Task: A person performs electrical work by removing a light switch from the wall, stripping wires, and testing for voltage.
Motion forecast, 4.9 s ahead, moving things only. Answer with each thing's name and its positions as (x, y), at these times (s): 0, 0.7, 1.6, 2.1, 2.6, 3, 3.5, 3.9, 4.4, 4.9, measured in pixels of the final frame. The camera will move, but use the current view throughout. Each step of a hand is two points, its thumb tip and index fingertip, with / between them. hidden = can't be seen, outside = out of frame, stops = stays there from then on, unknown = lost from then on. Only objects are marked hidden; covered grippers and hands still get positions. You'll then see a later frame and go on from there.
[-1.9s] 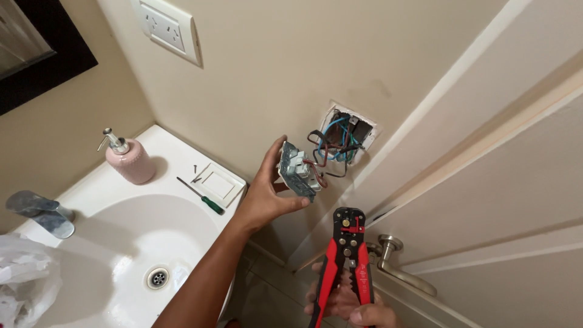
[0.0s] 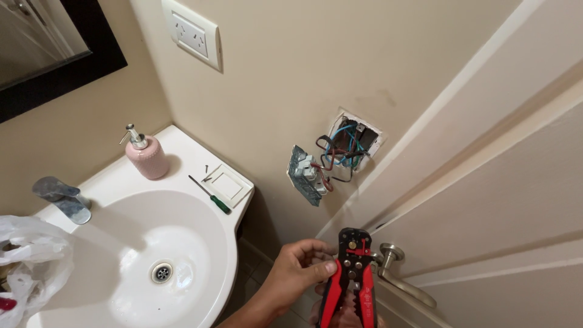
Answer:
red and black wire stripper: (352, 278) (370, 275) (387, 281) (393, 284) (405, 299) (382, 279) (380, 256) (366, 234) (354, 228) (342, 219)
green wire: (355, 143) (355, 143) (355, 143) (355, 143) (359, 156) (345, 153) (353, 171) (357, 168) (348, 161) (344, 156)
left hand: (335, 265)/(337, 253) (321, 245)/(321, 239) (366, 256)/(366, 239) (394, 205)/(350, 163) (380, 185)/(362, 165) (343, 167)/(339, 164) (344, 172)/(346, 171) (354, 172)/(344, 171) (341, 167)/(338, 161) (332, 165)/(334, 161)
right hand: (350, 271)/(314, 273) (380, 316)/(337, 282) unknown

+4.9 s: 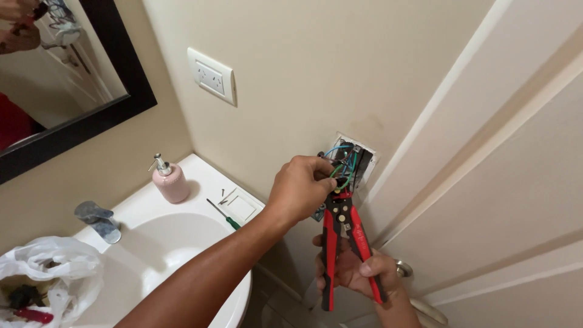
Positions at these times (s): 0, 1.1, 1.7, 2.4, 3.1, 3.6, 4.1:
green wire: (343, 174) (355, 167) (356, 166) (358, 166) (355, 167) (352, 175) (352, 175)
left hand: (332, 182)/(334, 179) (331, 193)/(348, 189) (319, 191)/(356, 184) (329, 181)/(344, 182) (324, 185)/(353, 181) (332, 186)/(346, 151) (332, 269)/(305, 232)
right hand: (364, 272)/(317, 239) (367, 282)/(319, 242) (373, 286)/(321, 245) (369, 285)/(318, 242) (365, 283)/(316, 241) (364, 284)/(315, 239) (350, 279)/(313, 234)

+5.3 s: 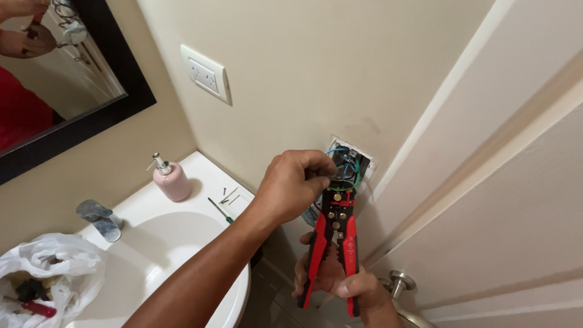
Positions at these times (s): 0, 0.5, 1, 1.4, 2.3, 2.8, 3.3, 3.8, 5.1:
left hand: (323, 181)/(335, 175) (301, 197)/(314, 175) outside/(300, 309) (312, 309)/(279, 256) (343, 312)/(302, 246) (342, 307)/(310, 249) (342, 307)/(310, 248) (331, 305)/(296, 241) (322, 298)/(311, 251)
right hand: (340, 290)/(303, 240) (337, 284)/(302, 242) (334, 287)/(298, 253) (336, 284)/(298, 255) (334, 277)/(304, 257) (331, 272)/(311, 257) (333, 273)/(311, 256) (340, 277)/(307, 254) (337, 274)/(314, 257)

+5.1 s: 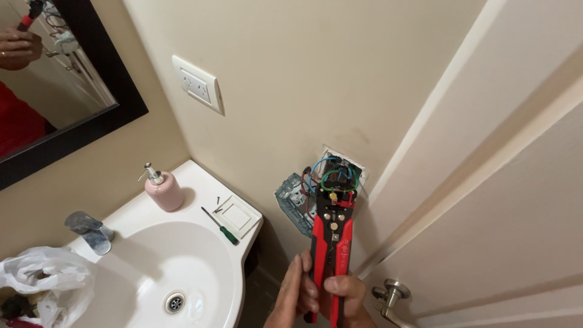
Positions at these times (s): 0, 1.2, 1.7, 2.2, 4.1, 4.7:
red and black wire stripper: (333, 239) (326, 242) (323, 239) (323, 246) (246, 302) outside
left hand: (314, 310)/(303, 260) (303, 310)/(289, 253) (289, 308)/(291, 256) outside/(318, 279) unknown
right hand: (329, 284)/(306, 267) (329, 298)/(294, 234) (310, 286)/(303, 247) (326, 288)/(304, 249) outside/(284, 292) outside

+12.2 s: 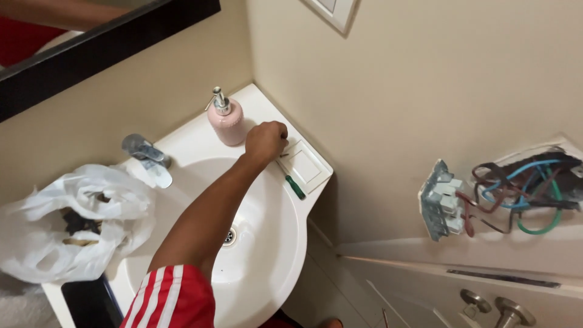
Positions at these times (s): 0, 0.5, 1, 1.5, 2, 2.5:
small dark screw: hidden hidden (277, 214) outside (302, 272) (361, 294)
left hand: (284, 143)/(285, 137) (281, 137)/(284, 135) (283, 226)/(285, 205) outside/(388, 325) (300, 276)/(296, 262) (360, 295)/(362, 286)

